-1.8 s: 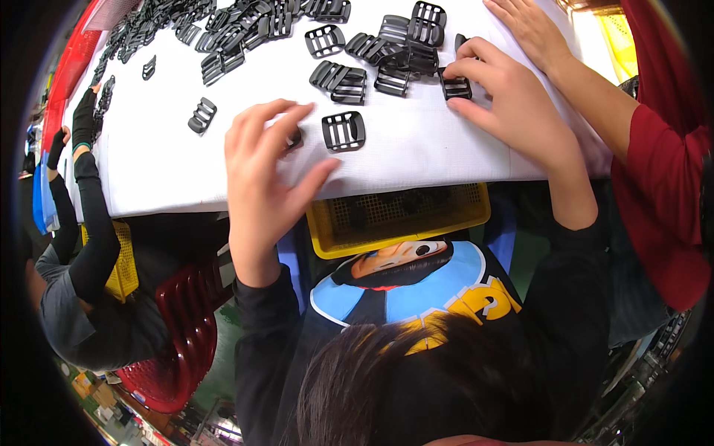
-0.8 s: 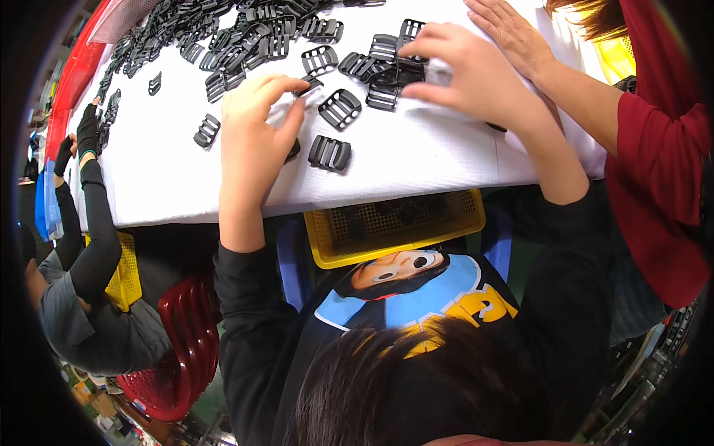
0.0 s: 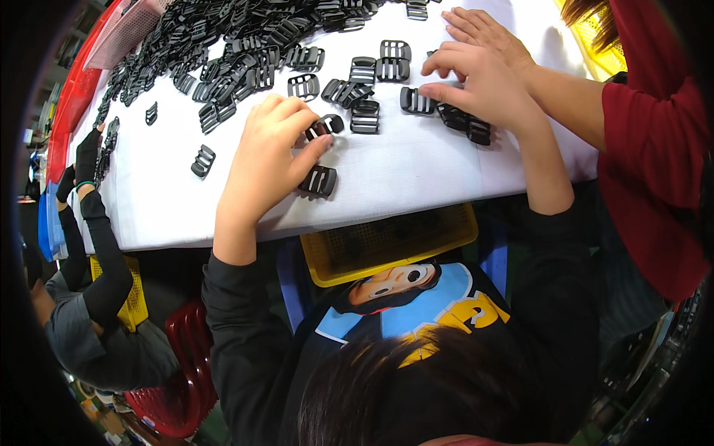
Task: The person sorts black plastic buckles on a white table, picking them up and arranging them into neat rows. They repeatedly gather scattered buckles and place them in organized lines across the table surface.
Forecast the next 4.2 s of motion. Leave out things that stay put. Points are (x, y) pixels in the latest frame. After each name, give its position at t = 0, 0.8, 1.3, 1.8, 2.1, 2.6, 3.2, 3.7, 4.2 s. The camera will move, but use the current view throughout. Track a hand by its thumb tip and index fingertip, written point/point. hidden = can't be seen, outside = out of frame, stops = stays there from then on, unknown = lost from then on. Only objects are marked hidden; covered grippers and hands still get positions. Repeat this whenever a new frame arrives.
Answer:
black plastic buckle: (324, 127) (311, 141) stops
black plastic buckle: (365, 117) (365, 117) (355, 103) (317, 111) stops
black plastic buckle: (417, 100) (408, 136) stops
left hand: (326, 144)/(318, 130) (314, 106)/(309, 99) (345, 115)/(334, 104) (295, 92)/(286, 88) (299, 96)/(295, 82) (282, 97)/(292, 85) (279, 85)/(273, 70) (278, 116)/(269, 88) (202, 120)/(186, 129)
right hand: (421, 92)/(430, 76) (400, 69)/(411, 55) (391, 56)/(397, 40) (390, 52)/(398, 34) (364, 49)/(368, 35) (365, 55)/(366, 49) (322, 57)/(329, 40) (393, 27)/(409, 34) (353, 42)/(363, 25)

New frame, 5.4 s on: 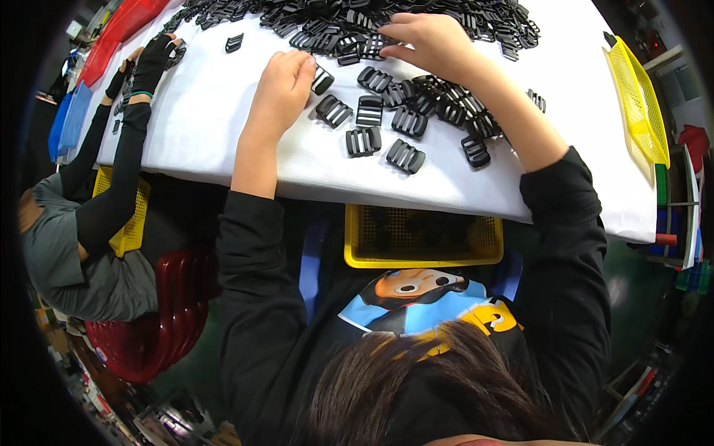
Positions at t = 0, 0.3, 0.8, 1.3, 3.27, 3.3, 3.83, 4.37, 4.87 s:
black plastic buckle: (406, 156) (406, 156) (406, 156) (406, 156) (406, 156) (406, 156) (405, 190) hidden hidden
black plastic buckle: (364, 142) (364, 142) (364, 142) (364, 142) (364, 142) (364, 142) (361, 177) hidden hidden
black plastic buckle: (475, 152) (475, 152) (475, 152) (475, 152) (475, 152) (475, 152) (479, 222) hidden hidden
left hand: (312, 61)/(310, 65) (310, 69)/(292, 59) (310, 74)/(302, 60) (328, 71)/(326, 56) (346, 73)/(329, 74) (344, 73)/(326, 73) (381, 167)/(373, 95) (442, 271)/(457, 206) (437, 242)/(456, 180)
right hand: (386, 49)/(392, 38) (407, 56)/(412, 48) (395, 74)/(400, 65) (405, 55)/(423, 58) (472, 173)/(475, 132) (471, 154)/(474, 113) (429, 206)/(413, 158) (428, 158)/(426, 108) (464, 246)/(442, 203)

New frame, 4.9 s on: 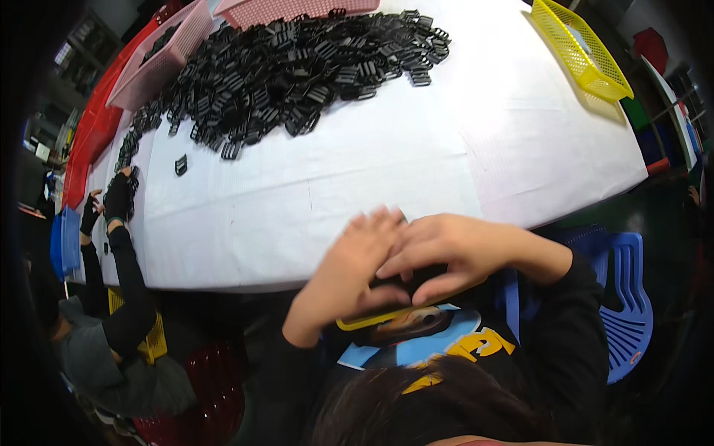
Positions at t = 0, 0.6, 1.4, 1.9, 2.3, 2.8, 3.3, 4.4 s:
left hand: (404, 293)/(404, 231) outside unknown
right hand: (418, 298)/(385, 267) (285, 39)/(309, 8) (305, 114)/(275, 65) (316, 118)/(296, 93) (352, 91)/(342, 77) (420, 75)/(418, 62) (327, 80)/(334, 45) (422, 162)/(407, 146)

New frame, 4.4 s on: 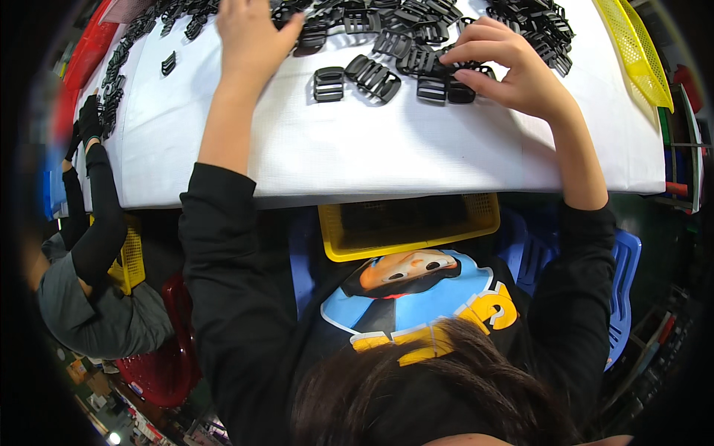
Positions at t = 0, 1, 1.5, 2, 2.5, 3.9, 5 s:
black plastic buckle: (460, 89) (497, 110) (501, 127) stops
black plastic buckle: (382, 84) (382, 84) (382, 84) (394, 100) (400, 137) stops
left hand: (294, 9)/outside (350, 113)/(341, 74) (358, 89)/(354, 59) (372, 104)/(375, 87) (312, 84)/(294, 66) (389, 76)/(373, 57) (399, 76)/(384, 51)
right hand: (462, 81)/(449, 59) (497, 121)/(500, 102) (486, 94)/(496, 78) (472, 90)/(464, 79) (440, 94)/(431, 78) (445, 104)/(439, 70) (429, 48)/(432, 29)

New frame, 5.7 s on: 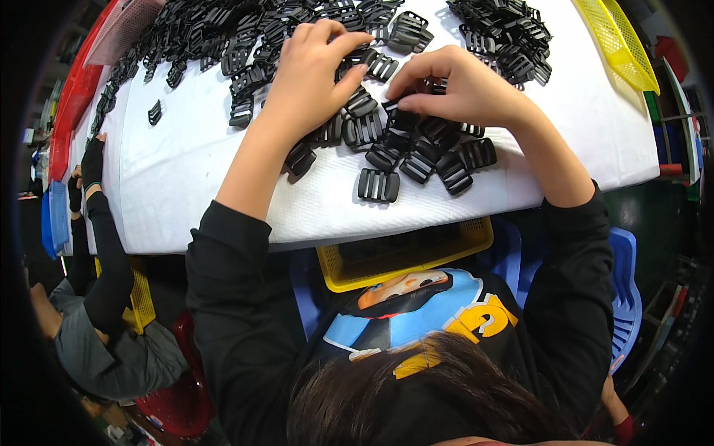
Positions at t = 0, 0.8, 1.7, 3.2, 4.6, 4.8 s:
left hand: (360, 69)/(367, 41) (335, 74)/(334, 44) (282, 130)/(284, 94) (314, 101)/(310, 59) (312, 94)/(303, 93) (306, 84)/(300, 76)
right hand: (406, 102)/(392, 92) (417, 99)/(422, 89) (398, 90)/(390, 45) outside outside (408, 63)/(406, 39)

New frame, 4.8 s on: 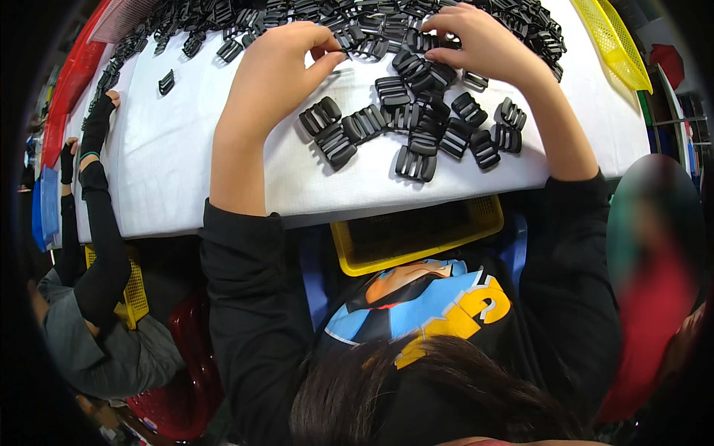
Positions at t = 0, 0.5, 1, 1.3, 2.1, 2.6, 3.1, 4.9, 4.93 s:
black plastic buckle: (484, 149) (484, 149) (468, 147) hidden hidden hidden hidden hidden hidden
left hand: (335, 59)/(328, 51) (376, 88)/(383, 50) (373, 157)/(361, 83) (409, 237)/(405, 164) (401, 235)/(366, 122) (419, 243)/(422, 189) (383, 187)/(356, 148) (337, 155)/(339, 124) (338, 152)/(339, 123)
right hand: (426, 51)/(424, 29) (463, 70)/(445, 39) (447, 168)/(447, 110) (456, 150)/(450, 100) (440, 241)/(417, 219) (327, 59)/(316, 19) (462, 127)/(457, 103) (462, 113)/(453, 90) (463, 115)/(453, 90)

